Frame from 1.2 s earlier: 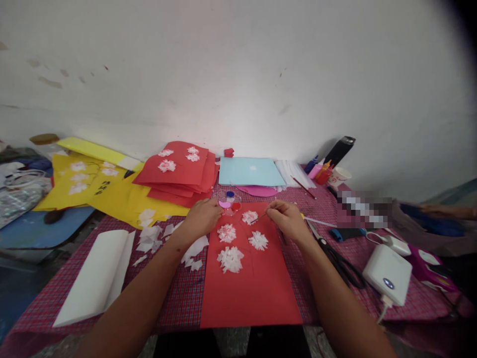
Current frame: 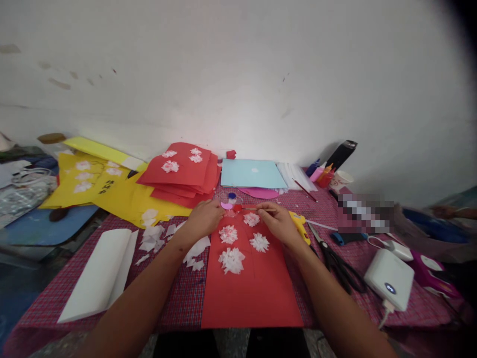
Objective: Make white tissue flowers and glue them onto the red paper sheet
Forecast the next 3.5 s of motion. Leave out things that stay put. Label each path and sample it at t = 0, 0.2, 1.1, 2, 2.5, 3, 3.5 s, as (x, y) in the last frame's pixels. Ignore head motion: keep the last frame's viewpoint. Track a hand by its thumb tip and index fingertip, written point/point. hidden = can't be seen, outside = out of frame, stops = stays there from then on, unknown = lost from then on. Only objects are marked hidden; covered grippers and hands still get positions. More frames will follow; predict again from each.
right hand: (259, 212)/(256, 211) (263, 211)/(261, 211) (271, 212)/(270, 215) unknown

